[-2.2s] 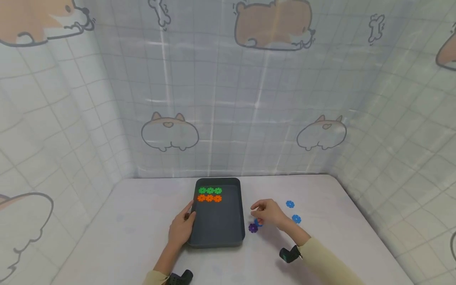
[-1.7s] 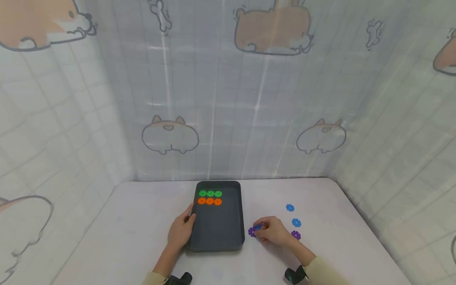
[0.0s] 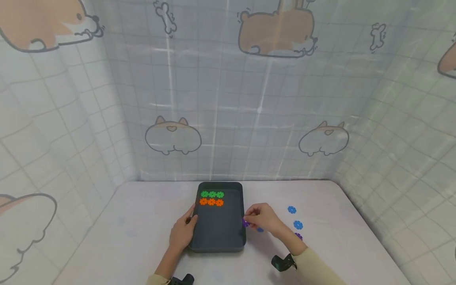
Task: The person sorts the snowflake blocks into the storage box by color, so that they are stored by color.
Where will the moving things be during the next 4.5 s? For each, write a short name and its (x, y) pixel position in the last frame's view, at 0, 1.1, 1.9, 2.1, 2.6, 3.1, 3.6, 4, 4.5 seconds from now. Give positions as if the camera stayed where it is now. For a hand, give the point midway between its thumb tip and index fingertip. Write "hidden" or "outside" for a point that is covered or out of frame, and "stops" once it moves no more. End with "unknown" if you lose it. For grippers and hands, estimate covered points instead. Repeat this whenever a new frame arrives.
purple snowflake block: (246, 223) (214, 210) (207, 209) (205, 209) (203, 211) stops
right hand: (239, 220) (206, 207) (200, 206) (199, 207) (197, 209) stops

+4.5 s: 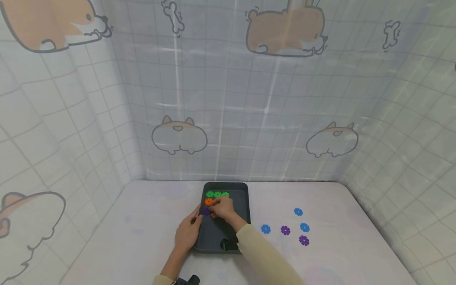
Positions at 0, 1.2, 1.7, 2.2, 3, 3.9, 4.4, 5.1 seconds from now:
purple snowflake block: (286, 230) (286, 230) (286, 230) (285, 229) (285, 230) (269, 225) (257, 222) (240, 215)
right hand: (202, 210) (241, 207) (268, 220) (281, 229) (280, 231) (263, 226) (251, 222) (232, 215)

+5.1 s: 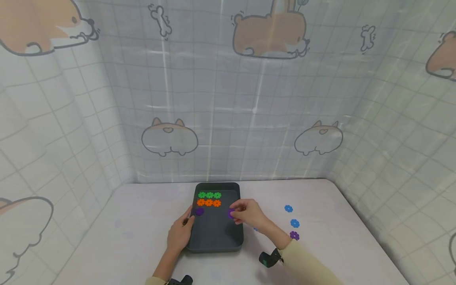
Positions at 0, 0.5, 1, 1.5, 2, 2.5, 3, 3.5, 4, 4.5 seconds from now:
purple snowflake block: (232, 214) (223, 212) (216, 209) (213, 209) (210, 210) stops
right hand: (224, 214) (214, 211) (208, 209) (205, 207) (203, 208) stops

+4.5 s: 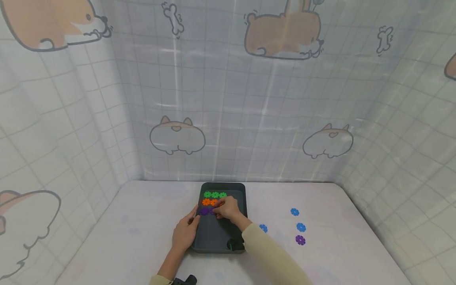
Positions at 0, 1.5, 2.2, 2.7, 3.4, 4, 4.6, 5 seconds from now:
purple snowflake block: (301, 240) (301, 240) (301, 240) (301, 241) (301, 241) (300, 240) (298, 240) (279, 237)
right hand: (207, 210) (248, 213) (286, 232) (296, 241) (298, 244) (298, 244) (293, 243) (274, 236)

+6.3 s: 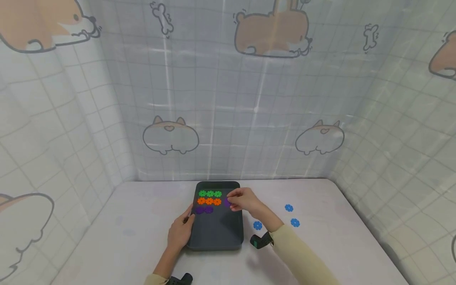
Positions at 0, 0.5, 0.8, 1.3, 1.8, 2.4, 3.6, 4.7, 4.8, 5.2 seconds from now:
purple snowflake block: (229, 202) (220, 202) (218, 202) (218, 205) (218, 207) (217, 207) (215, 211) stops
right hand: (221, 200) (213, 198) (212, 199) (212, 202) (211, 204) (211, 206) (209, 212) (209, 212) (209, 212) (209, 208)

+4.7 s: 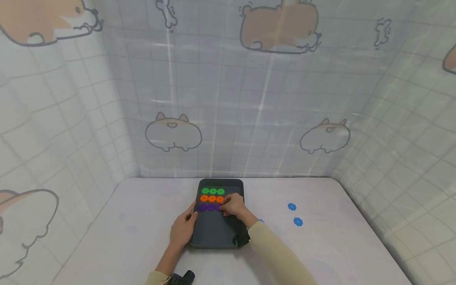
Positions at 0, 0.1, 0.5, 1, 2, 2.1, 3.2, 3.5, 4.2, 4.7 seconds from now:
blue snowflake block: (261, 222) (261, 222) (261, 222) (261, 222) (261, 222) (261, 222) (261, 224) (257, 225) (241, 215) (227, 212)
right hand: (214, 208) (214, 208) (214, 205) (228, 204) (261, 226) (261, 227) (255, 227) (251, 223) (235, 213) (219, 211)

